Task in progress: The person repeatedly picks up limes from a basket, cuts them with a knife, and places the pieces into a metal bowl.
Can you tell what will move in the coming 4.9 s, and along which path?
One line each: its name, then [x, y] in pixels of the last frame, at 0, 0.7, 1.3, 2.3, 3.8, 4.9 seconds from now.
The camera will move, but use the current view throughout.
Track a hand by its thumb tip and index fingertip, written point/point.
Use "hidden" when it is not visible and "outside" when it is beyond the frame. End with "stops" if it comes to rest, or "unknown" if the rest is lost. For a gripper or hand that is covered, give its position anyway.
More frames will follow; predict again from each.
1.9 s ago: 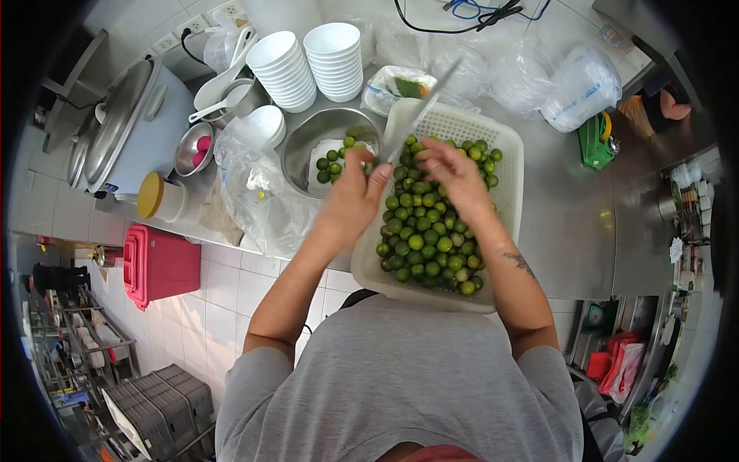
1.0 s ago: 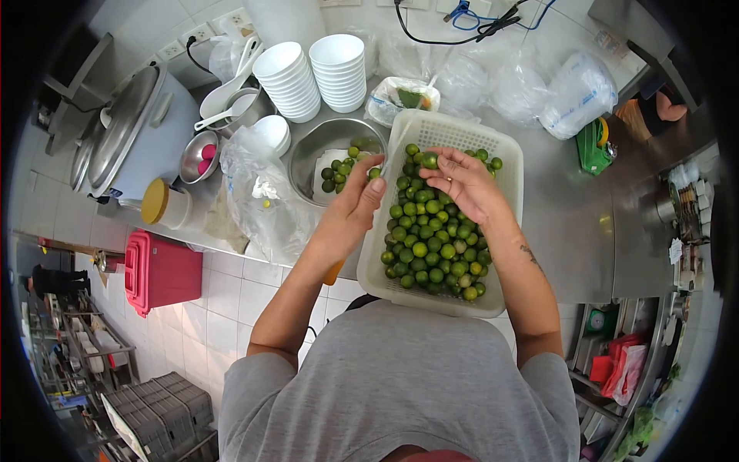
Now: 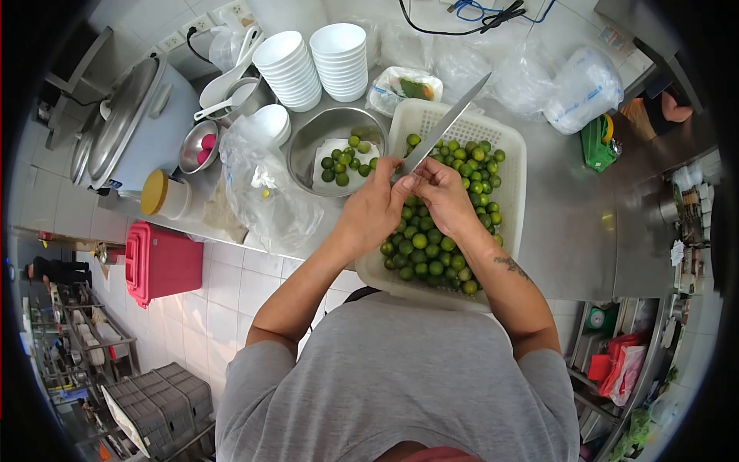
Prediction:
long knife with orange handle: [413, 162] [351, 150] [415, 178] [385, 149] [413, 169] [353, 150]
small green lime: [403, 173] [344, 153] hidden hidden hidden hidden
small green lime: hidden [411, 182] [436, 145] [364, 164] hidden hidden
small green lime: hidden hidden hidden hidden [415, 156] [342, 157]
left hand: [408, 178]/[397, 166] [351, 151]/[350, 140] [408, 194]/[399, 171] [379, 157]/[363, 159] [406, 189]/[395, 160] [347, 156]/[349, 141]
right hand: [408, 177]/[402, 169] [412, 189]/[410, 177] [442, 148]/[433, 139] [398, 189]/[401, 177] [423, 160]/[413, 148] [406, 199]/[399, 192]

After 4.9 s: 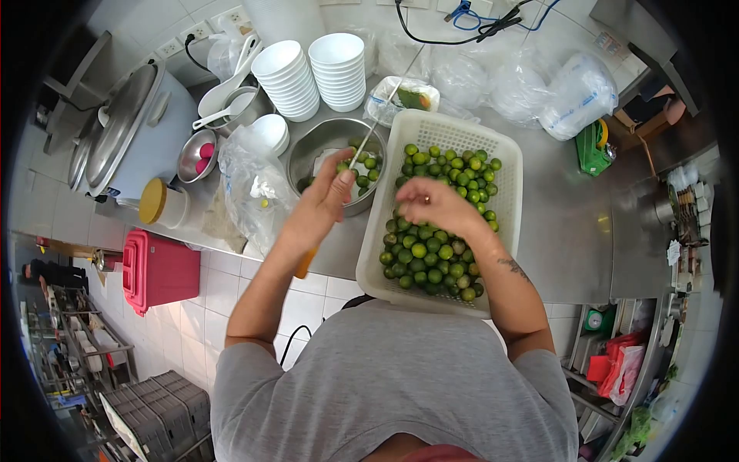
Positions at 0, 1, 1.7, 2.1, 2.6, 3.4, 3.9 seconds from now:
long knife with orange handle: [353, 162] [413, 179] [358, 151] [359, 163] [404, 193] [415, 172] [342, 145]
small green lime: hidden [416, 183] [342, 169] hidden hidden hidden hidden
small green lime: hidden hidden hidden [448, 172] [420, 169] [405, 183] [331, 160]
left hand: [348, 169]/[349, 153] [406, 199]/[397, 171] [354, 163]/[345, 160] [354, 174]/[350, 162] [399, 208]/[391, 183] [407, 188]/[400, 175] [341, 154]/[337, 154]
right hand: [405, 210]/[398, 202] [414, 177]/[405, 169] [456, 177]/[452, 165] [449, 173]/[444, 161] [436, 167]/[423, 155] [414, 181]/[401, 173] [416, 198]/[413, 189]

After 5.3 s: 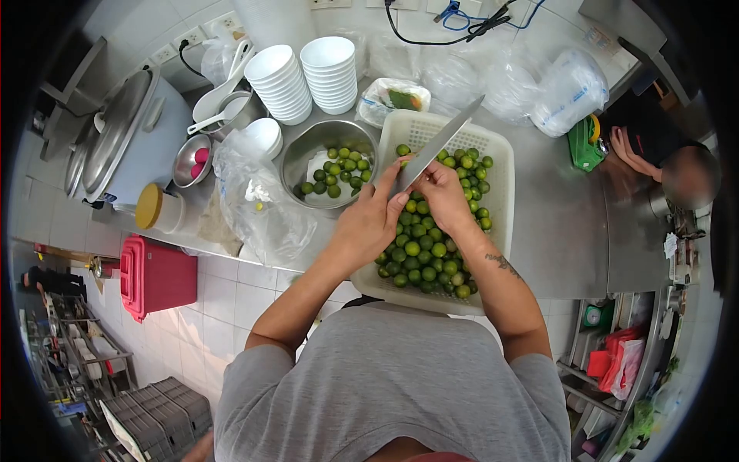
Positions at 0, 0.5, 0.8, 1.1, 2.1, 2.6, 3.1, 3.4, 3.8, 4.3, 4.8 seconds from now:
long knife with orange handle: [410, 174] [379, 163] [326, 158] [356, 169] [403, 193] [365, 174] [352, 173] [403, 194] [408, 197] [411, 186] [325, 164]
small green lime: [415, 176] [362, 176] hidden hidden hidden hidden hidden hidden hidden hidden hidden
small green lime: hidden hidden hidden [414, 195] [400, 197] [347, 187] hidden hidden hidden hidden hidden
small yellow-green lime: hidden hidden hidden hidden hidden hidden [430, 168] [428, 162] [417, 174] [398, 194] [318, 170]
left hand: [401, 196]/[392, 164] [371, 174]/[361, 166] [323, 166]/[330, 173] [348, 172]/[359, 185] [398, 213]/[388, 186] [358, 185]/[348, 180] [350, 187]/[342, 174] [397, 210]/[390, 186] [402, 213]/[392, 185] [403, 200]/[397, 187] [323, 172]/[316, 161]
right hand: [410, 171]/[399, 162] [398, 183]/[391, 176] [406, 224]/[398, 213] [417, 197]/[407, 188] [401, 198]/[390, 185] [423, 179]/[411, 165] [431, 175]/[428, 163] [435, 169]/[428, 152] [422, 182]/[413, 167] [405, 199]/[394, 182] [425, 174]/[420, 165]

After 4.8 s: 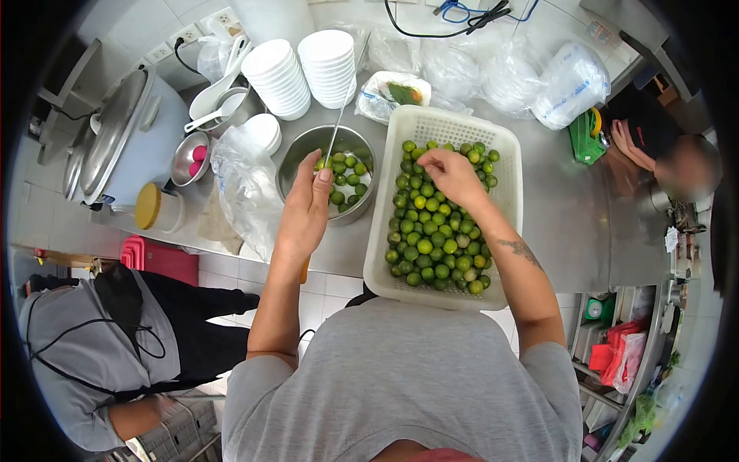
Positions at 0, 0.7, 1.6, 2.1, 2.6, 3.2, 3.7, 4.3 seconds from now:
long knife with orange handle: [327, 159] [387, 184] [404, 186] [342, 163] [394, 186] [410, 178] [367, 175] [400, 194]
small green lime: hidden [416, 169] [390, 198] hidden hidden hidden hidden hidden
small green lime: hidden hidden hidden hidden [409, 167] [406, 183] [351, 185] hidden
left hand: [325, 168]/[317, 157] [383, 192]/[381, 174] [397, 202]/[389, 188] [344, 173]/[331, 155] [389, 201]/[381, 175] [403, 197]/[395, 168] [361, 185]/[353, 171] [395, 211]/[385, 183]
right hand: [428, 168]/[422, 159] [418, 175]/[408, 151] [396, 201]/[387, 193] [403, 207]/[398, 195] [423, 167]/[411, 154] [407, 181]/[397, 176] [402, 225]/[399, 208] [429, 164]/[416, 152]

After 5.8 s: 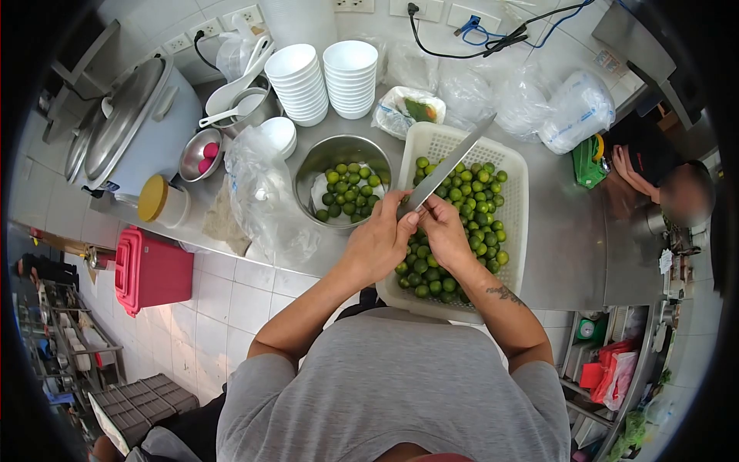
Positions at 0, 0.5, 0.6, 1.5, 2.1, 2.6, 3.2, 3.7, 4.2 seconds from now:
long knife with orange handle: [417, 198] [357, 172] [359, 176] [420, 210] [393, 197] [415, 232] [429, 222] [357, 182] [378, 197]
small green lime: [409, 202] [345, 183] hidden hidden hidden hidden hidden hidden hidden
small green lime: hidden hidden hidden hidden hidden [443, 200] [425, 221] [344, 192] hidden
left hand: [412, 215]/[403, 195] [354, 180]/[349, 177] [360, 187]/[354, 175] [409, 231]/[405, 200] [389, 213]/[380, 180] [403, 254]/[399, 218] [418, 237]/[414, 211] [354, 192]/[347, 180] [374, 211]/[369, 191]
right hand: [413, 205]/[403, 199] [412, 227]/[408, 216] [410, 227]/[408, 214] [415, 215]/[408, 204] [411, 244]/[411, 233] [454, 205]/[447, 190] [429, 224]/[421, 211] [430, 234]/[422, 220] [417, 219]/[417, 208]

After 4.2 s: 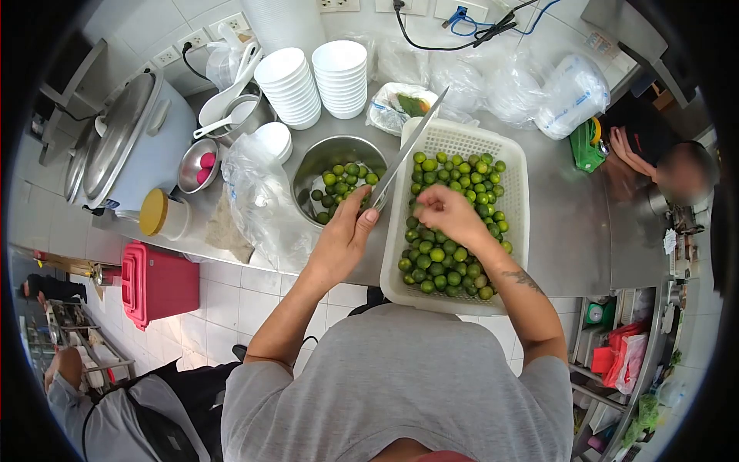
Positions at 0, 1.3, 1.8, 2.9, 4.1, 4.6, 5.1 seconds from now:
long knife with orange handle: [376, 196] [387, 184] [376, 181] [350, 206] [363, 195] [343, 189] [375, 224]
small green lime: [418, 209] [383, 182] [364, 199] hidden hidden hidden hidden
small green lime: hidden hidden hidden [409, 231] [353, 210] [332, 199] hidden
small yellow-green lime: hidden hidden hidden hidden hidden [428, 206] [409, 179]
left hand: [373, 210]/[366, 191] [380, 204]/[368, 177] [369, 198]/[358, 193] [344, 218]/[345, 203] [355, 213]/[352, 200] [339, 203]/[335, 188] [364, 245]/[359, 216]
right hand: [417, 215]/[417, 204] [387, 186]/[379, 184] [371, 196]/[363, 197] [410, 240]/[416, 224] [358, 211]/[353, 202] [426, 211]/[429, 200] [417, 180]/[406, 171]

